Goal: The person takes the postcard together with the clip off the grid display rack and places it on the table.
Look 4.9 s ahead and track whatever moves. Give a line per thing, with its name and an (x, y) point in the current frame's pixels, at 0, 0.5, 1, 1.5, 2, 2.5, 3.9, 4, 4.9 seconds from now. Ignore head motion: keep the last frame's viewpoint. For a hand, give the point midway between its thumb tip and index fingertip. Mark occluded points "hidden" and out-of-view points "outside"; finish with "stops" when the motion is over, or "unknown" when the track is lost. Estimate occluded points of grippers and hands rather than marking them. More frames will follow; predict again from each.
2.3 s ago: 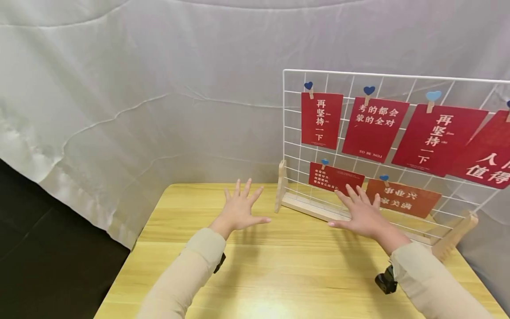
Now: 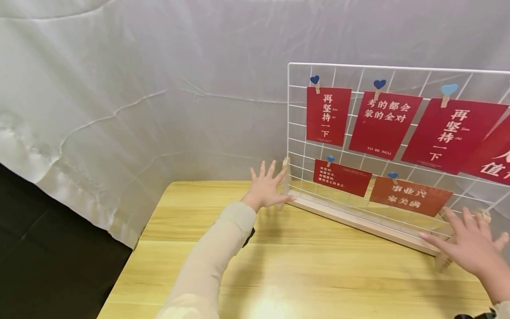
right hand: (435, 219) (454, 222) (459, 217) (460, 217) (461, 218) (465, 216) stops

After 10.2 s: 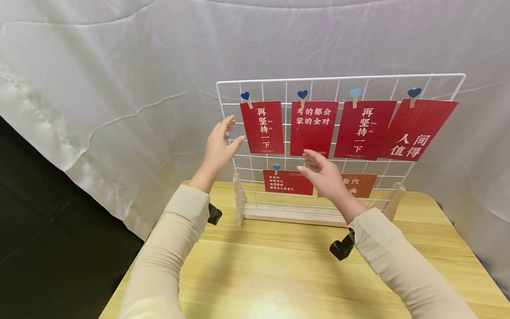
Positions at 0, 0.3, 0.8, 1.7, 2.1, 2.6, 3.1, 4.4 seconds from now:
red postcard with vertical text: (263, 128) (263, 128) (263, 128) (263, 128) (263, 128) (263, 128) (261, 130) (262, 141)
left hand: (241, 126) (244, 118) (245, 103) (249, 94) (249, 95) (251, 94) (250, 94) (246, 92)
right hand: (302, 159) (296, 153) (292, 147) (285, 139) (283, 137) (281, 138) (278, 139) (279, 146)

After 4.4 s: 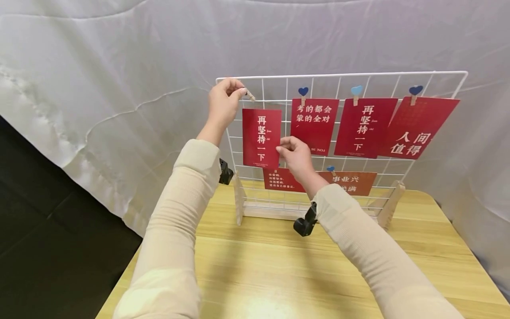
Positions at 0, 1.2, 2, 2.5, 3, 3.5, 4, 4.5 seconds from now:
red postcard with vertical text: (261, 138) (273, 161) (288, 183) (305, 194) (315, 208) (324, 219) (337, 233) (352, 248)
dark blue heart clip: (249, 95) (245, 133) (246, 171) (240, 189) (238, 209) (232, 223) (230, 231) (228, 239)
left hand: (246, 89) (243, 128) (244, 168) (239, 186) (237, 205) (232, 218) (229, 227) (229, 233)
right hand: (279, 144) (292, 162) (307, 182) (324, 194) (335, 207) (345, 216) (357, 229) (374, 246)

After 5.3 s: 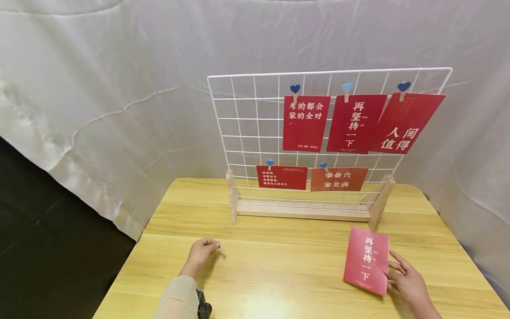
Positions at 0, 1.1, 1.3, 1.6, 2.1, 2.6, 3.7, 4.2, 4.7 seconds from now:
red postcard with vertical text: (367, 261) (374, 269) stops
left hand: (220, 244) (220, 249) (220, 249) (219, 250) (215, 244) (219, 229) (241, 202) (255, 183) (265, 163)
right hand: (386, 256) (394, 269) (396, 269) (399, 270) (400, 269) (387, 249) (362, 212) (350, 189) (341, 173)

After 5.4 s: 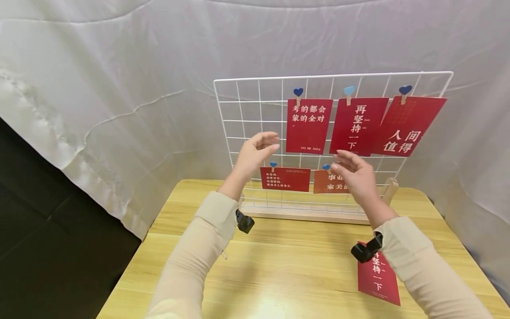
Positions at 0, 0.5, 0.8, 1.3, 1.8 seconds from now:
left hand: (279, 140) (285, 123) (289, 111) (294, 96) (301, 91)
right hand: (336, 157) (335, 145) (333, 141) (329, 134) (331, 132)

